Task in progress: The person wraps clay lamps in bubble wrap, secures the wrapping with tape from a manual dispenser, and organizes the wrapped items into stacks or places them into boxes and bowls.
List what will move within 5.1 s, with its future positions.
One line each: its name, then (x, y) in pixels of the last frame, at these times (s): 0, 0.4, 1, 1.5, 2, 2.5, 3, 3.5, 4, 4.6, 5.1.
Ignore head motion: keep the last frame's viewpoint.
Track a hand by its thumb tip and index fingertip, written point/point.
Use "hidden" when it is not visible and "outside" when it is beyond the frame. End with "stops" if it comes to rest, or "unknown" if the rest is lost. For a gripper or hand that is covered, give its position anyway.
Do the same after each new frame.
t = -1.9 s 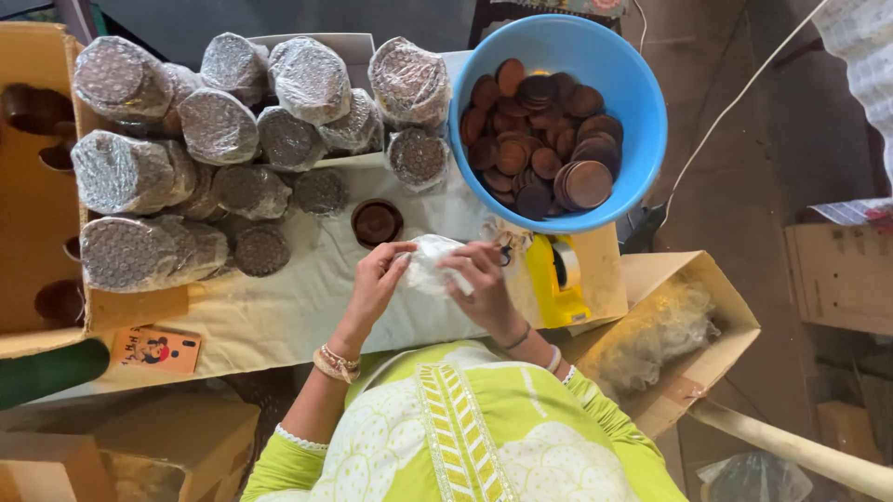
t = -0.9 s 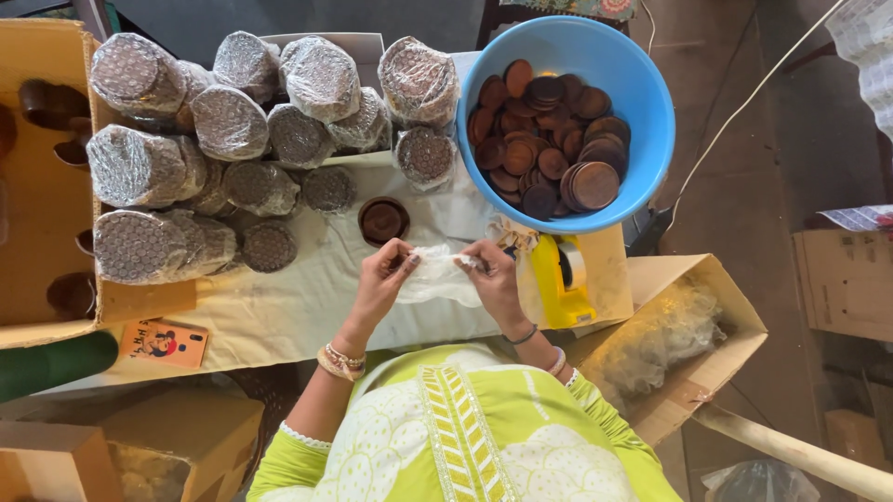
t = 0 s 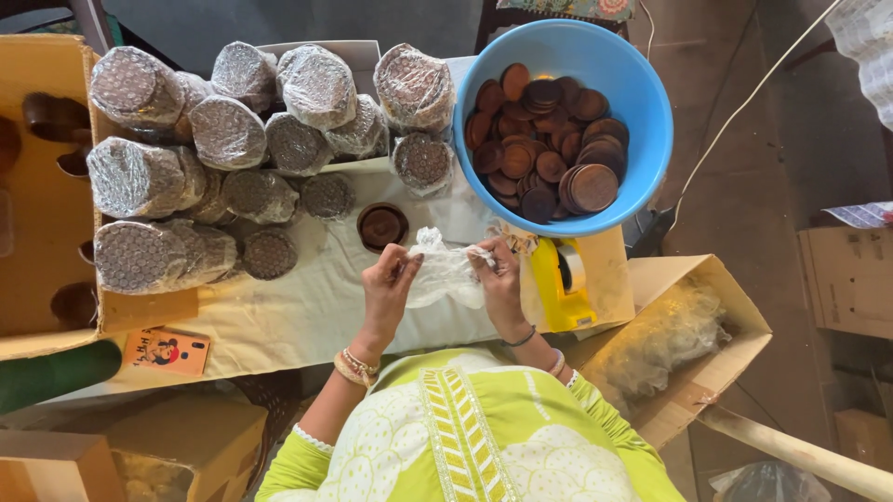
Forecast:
clear bubble wrap sheet: (444, 272) (444, 284) (449, 292) (437, 285) (403, 257) (435, 246) (387, 282) (358, 294) (372, 289) (391, 286) (403, 272)
left hand: (421, 259)/(409, 263) (436, 265)/(424, 262) (435, 270)/(417, 275) (403, 258)/(397, 261) (361, 250)/(361, 254) (321, 253)/(318, 251) (366, 251)/(361, 235) (368, 285)/(365, 246) (388, 264)/(385, 252) (406, 258)/(402, 250) (375, 231)/(373, 225)
right hand: (467, 256)/(474, 256) (444, 267)/(445, 250) (455, 258)/(453, 255) (473, 241)/(461, 225) (457, 250)/(442, 233) (469, 245)/(470, 234) (409, 265)/(393, 259) (378, 270)/(375, 258) (417, 255)/(424, 243) (425, 238)/(424, 227) (428, 249)/(420, 240)

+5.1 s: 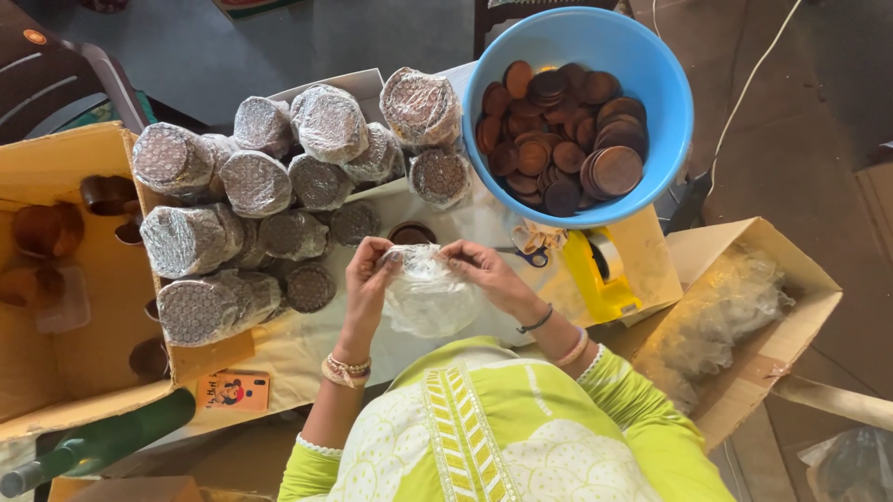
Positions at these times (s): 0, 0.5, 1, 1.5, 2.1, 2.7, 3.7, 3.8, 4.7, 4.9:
clear bubble wrap sheet: (430, 290) (446, 304) (448, 292) (450, 311) (460, 303) (453, 308) (455, 314) (456, 313) (462, 310) (461, 318)
left hand: (398, 255)/(395, 250) (428, 273)/(424, 264) (409, 269)/(408, 266) (435, 274)/(431, 267) (427, 283)/(426, 277) (444, 279)/(438, 271) (440, 275)/(431, 269) (440, 277)/(432, 272) stops
right hand: (449, 265)/(440, 257) (459, 269)/(447, 254) (476, 257)/(475, 249) (454, 278)/(451, 254) (474, 276)/(470, 264) (473, 269)/(465, 259) (454, 272)/(455, 267) (456, 268)/(458, 264) stops

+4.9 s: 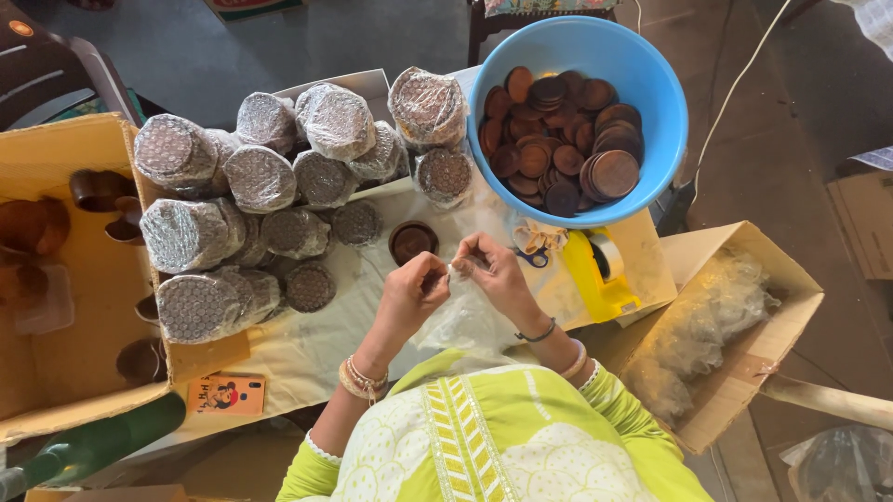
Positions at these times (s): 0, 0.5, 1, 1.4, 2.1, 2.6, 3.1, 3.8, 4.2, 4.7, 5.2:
clear bubble wrap sheet: (462, 314) (473, 306) (448, 288) (448, 276) (449, 293) (443, 291) (446, 292) (450, 291) (436, 295) (434, 299) (441, 301)
left hand: (444, 279)/(437, 270) (455, 298)/(449, 291) (415, 259)/(412, 251) (405, 253)/(401, 248) (446, 273)/(441, 248) (431, 281)/(428, 275) (423, 275)/(416, 278) (405, 248)/(402, 243) (438, 271)/(438, 252) (429, 273)/(428, 267) (435, 270)/(439, 268)
right hand: (454, 263)/(459, 257) (474, 236)/(472, 240) (465, 266)/(466, 222) (486, 249)/(478, 245) (444, 280)/(443, 231) (454, 267)/(453, 260) (470, 250)/(475, 250) (486, 237)/(494, 212) (448, 267)/(454, 258) (452, 268)/(453, 260) (447, 277)/(450, 265)

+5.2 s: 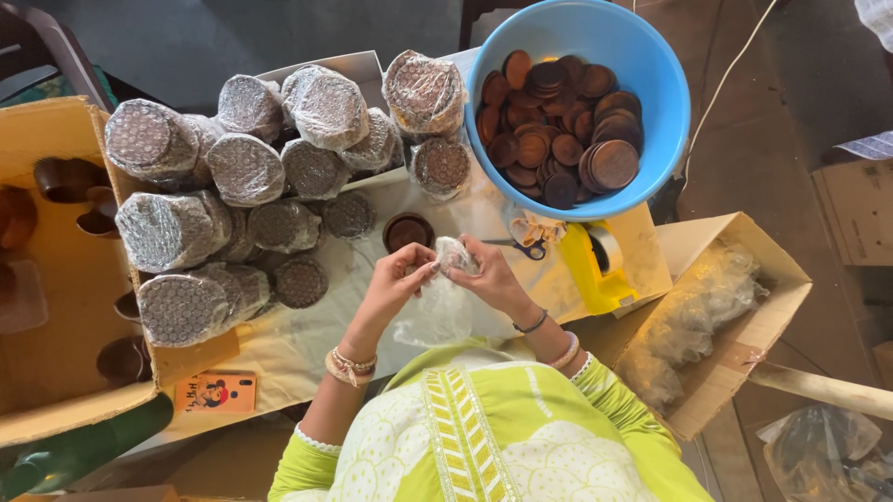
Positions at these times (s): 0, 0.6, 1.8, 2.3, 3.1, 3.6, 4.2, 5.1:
clear bubble wrap sheet: (440, 296) (447, 300) (450, 303) (457, 303) (451, 303) (446, 298) (435, 299) (427, 283)
left hand: (433, 265)/(437, 262) (423, 264)/(422, 254) (361, 245)/(365, 242) (434, 271)/(431, 264) (434, 261)/(430, 256) (421, 257)/(419, 246) (417, 260)/(416, 254) (400, 249)/(400, 246)
right hand: (445, 271)/(448, 259) (444, 270)/(443, 267) (454, 275)/(451, 272) (455, 271)/(448, 265) (445, 271)/(448, 272) (460, 266)/(452, 263) (443, 278)/(436, 275) (452, 266)/(449, 263)

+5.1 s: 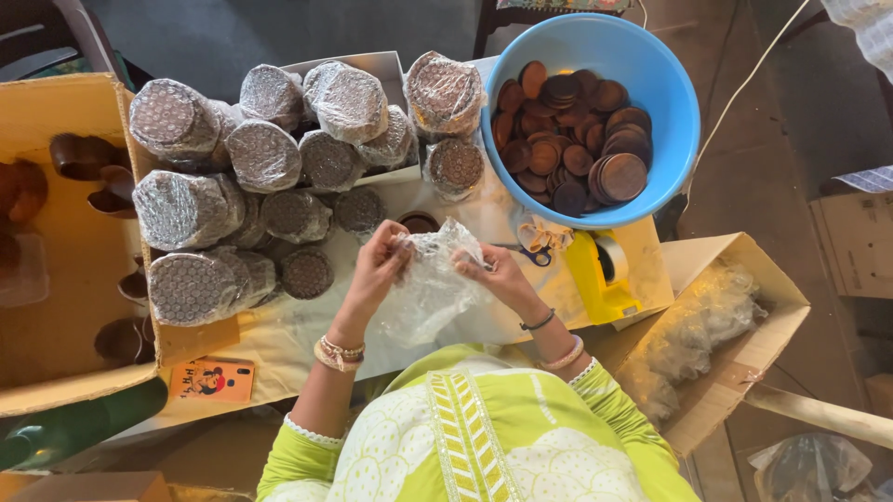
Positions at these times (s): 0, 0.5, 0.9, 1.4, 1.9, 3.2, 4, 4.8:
clear bubble wrap sheet: (435, 279) (445, 263) (430, 295) (414, 307) (414, 306) (426, 295) (443, 277) (442, 290)
left hand: (411, 243)/(411, 241) (399, 255)/(392, 232) (436, 268)/(434, 233) (414, 267)/(415, 250) (411, 252)/(403, 246) (399, 250)/(397, 248) (448, 332)/(449, 322) (430, 318)/(422, 313)
right hand: (461, 264)/(457, 261) (490, 244)/(486, 256) (434, 276)/(435, 228) (439, 272)/(444, 260) (446, 267)/(444, 270) (452, 274)/(445, 271) (489, 261)/(472, 258) (480, 265)/(477, 255)

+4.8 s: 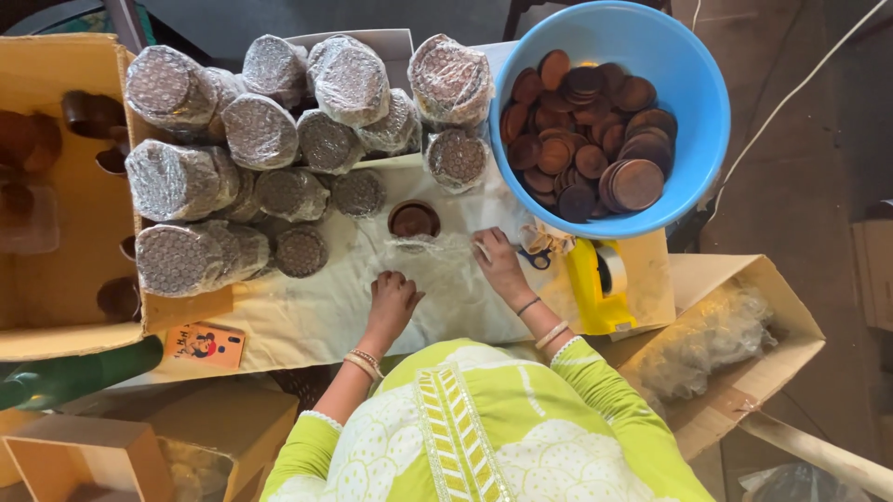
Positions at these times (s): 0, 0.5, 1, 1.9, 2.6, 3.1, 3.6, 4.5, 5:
clear bubble wrap sheet: (435, 272) (429, 273) (433, 270) (434, 270) (435, 253) (435, 261) (436, 270) (434, 262) (443, 257)
round brown clay lamp: (413, 223) (409, 222) (411, 221) (435, 224) (474, 258) (436, 230) (416, 240) stops
left hand: (422, 299)/(414, 293) (421, 290)/(414, 254) (422, 289)/(416, 254) (422, 290)/(417, 257) (437, 264)/(427, 220) (423, 268)/(409, 228) (420, 277)/(407, 239) (415, 279)/(405, 239) (430, 262)/(428, 245)
right hand: (476, 251)/(474, 241) (413, 224)/(426, 198) (413, 227)/(427, 195) (438, 232)/(452, 205) (500, 259)/(492, 234) (445, 234)/(468, 211) (440, 254)/(428, 245) (456, 272)/(448, 242) (478, 246)/(483, 244)

